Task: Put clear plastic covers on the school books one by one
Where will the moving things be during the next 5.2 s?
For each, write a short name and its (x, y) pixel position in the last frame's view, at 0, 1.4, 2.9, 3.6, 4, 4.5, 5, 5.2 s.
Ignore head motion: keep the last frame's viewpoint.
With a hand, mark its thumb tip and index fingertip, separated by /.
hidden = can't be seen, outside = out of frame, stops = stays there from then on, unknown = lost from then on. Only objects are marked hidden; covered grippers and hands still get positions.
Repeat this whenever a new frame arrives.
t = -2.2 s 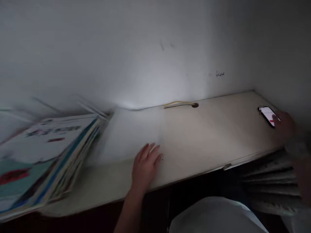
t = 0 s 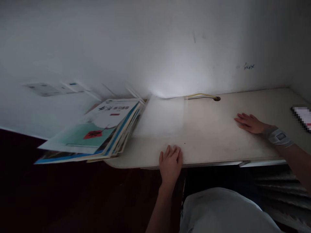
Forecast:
green and white school book: (95, 126) hidden (222, 124) (205, 125) (205, 127) (199, 122) (198, 126) (198, 126)
right hand: (240, 126)/(235, 120) (226, 136)/(220, 123) (227, 122)/(223, 117) (240, 123)/(234, 121) (237, 121)/(235, 120) (237, 123)/(236, 115) (244, 142)/(247, 131) (250, 139)/(250, 132)

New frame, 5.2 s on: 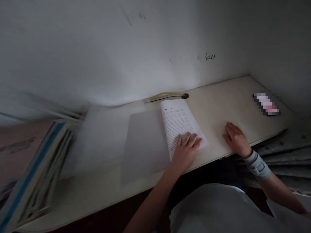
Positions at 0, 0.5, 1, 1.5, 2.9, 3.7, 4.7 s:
green and white school book: (165, 136) (174, 132) (174, 133) (173, 140) stops
clear plastic book cover: (177, 135) (181, 135) (182, 134) (177, 142) (177, 144) stops
left hand: (192, 148)/(201, 142) (210, 141)/(217, 135) (210, 142)/(214, 136) (210, 150)/(214, 143) stops
right hand: (224, 135)/(223, 127) (226, 132)/(223, 129) (227, 130)/(224, 132) (224, 143)/(223, 135) (226, 137)/(228, 137) (218, 140)/(225, 130) (227, 134)/(226, 138)

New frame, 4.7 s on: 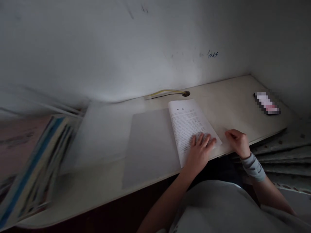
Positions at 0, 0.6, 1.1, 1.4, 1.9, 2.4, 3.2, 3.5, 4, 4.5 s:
green and white school book: (174, 137) (176, 134) (172, 140) (173, 140) (173, 140) (178, 137) (187, 138) stops
clear plastic book cover: (178, 139) (179, 137) (176, 141) (176, 141) (177, 141) (180, 139) (186, 139) stops
left hand: (209, 148)/(214, 141) (215, 142)/(218, 135) (204, 148)/(210, 139) (206, 147)/(212, 139) (206, 148)/(212, 139) (216, 144)/(221, 137) (227, 158)/(229, 147) (215, 116)/(209, 105) (219, 117)/(214, 108) (213, 99)/(210, 101)
right hand: (227, 132)/(227, 136) (227, 135)/(229, 128) (223, 136)/(220, 133) (220, 138)/(221, 133) (227, 133)/(224, 135) (229, 132)/(227, 133) (219, 127)/(218, 118) (217, 126)/(217, 117) (217, 126)/(218, 116) (215, 125)/(218, 114)

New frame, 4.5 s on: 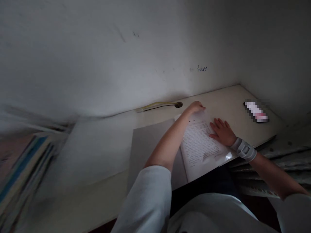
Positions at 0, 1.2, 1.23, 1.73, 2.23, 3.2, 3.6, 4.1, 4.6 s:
green and white school book: (180, 149) (184, 143) (185, 144) (190, 143) (192, 142) (191, 142) (192, 140) (196, 142) (195, 143)
clear plastic book cover: (180, 150) (185, 145) (186, 145) (191, 143) (191, 144) (192, 144) (193, 145) stops
left hand: (206, 110)/(204, 111) (205, 149)/(198, 132) (206, 148)/(199, 131) (210, 143)/(204, 129) (210, 135)/(204, 125) (149, 163)/(153, 160) (148, 156)/(160, 152) (157, 163)/(160, 155) (129, 169)/(119, 154)
right hand: (209, 135)/(211, 124) (224, 129)/(224, 122) (225, 126)/(225, 121) (225, 125)/(226, 119) (214, 144)/(215, 128) (196, 174)/(191, 168) (191, 165)/(188, 157) (186, 169)/(177, 162) (187, 168)/(178, 160)

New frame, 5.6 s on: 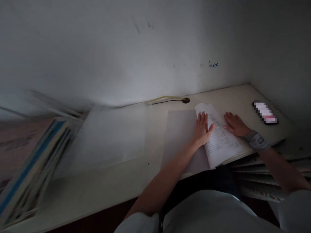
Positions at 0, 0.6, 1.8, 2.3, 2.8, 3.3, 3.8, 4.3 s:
green and white school book: (203, 139) (205, 139) (201, 139) (197, 137) (194, 143) (194, 145) (194, 142) (196, 142)
clear plastic book cover: (200, 140) (199, 141) (195, 143) (193, 145) (194, 151) (195, 152) (195, 149) (197, 149)
left hand: (214, 124)/(207, 114) (213, 123)/(204, 113) (170, 121)/(165, 120) (155, 135)/(154, 134) (146, 145)/(146, 146) (164, 126)/(161, 132) (164, 129)/(160, 131) (164, 129)/(161, 133)
right hand: (223, 125)/(225, 115) (212, 143)/(212, 126) (204, 171)/(201, 159) (229, 149)/(221, 146) (226, 127)/(227, 130) (216, 124)/(224, 128) (215, 119)/(217, 123) (218, 120)/(220, 124)

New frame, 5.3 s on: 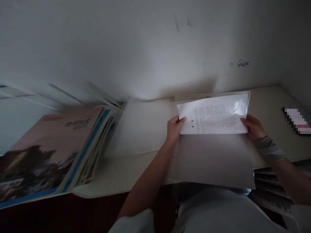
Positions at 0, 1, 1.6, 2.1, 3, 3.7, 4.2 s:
green and white school book: (214, 136) (212, 125) (215, 145) (219, 148) (216, 146) stops
clear plastic book cover: (214, 142) (214, 135) (217, 156) (219, 159) (217, 152) (215, 151) (216, 149)
left hand: (186, 118)/(180, 124) (182, 113)/(182, 113) (169, 155)/(188, 142) (217, 152)/(213, 132) (215, 138)/(208, 123) (211, 140)/(205, 126) (200, 134)/(195, 125)
right hand: (241, 119)/(242, 117) (243, 103)/(241, 107) (248, 135)/(239, 133) (225, 148)/(216, 131) (217, 139)/(213, 127) (218, 144)/(213, 132) (231, 132)/(231, 122)

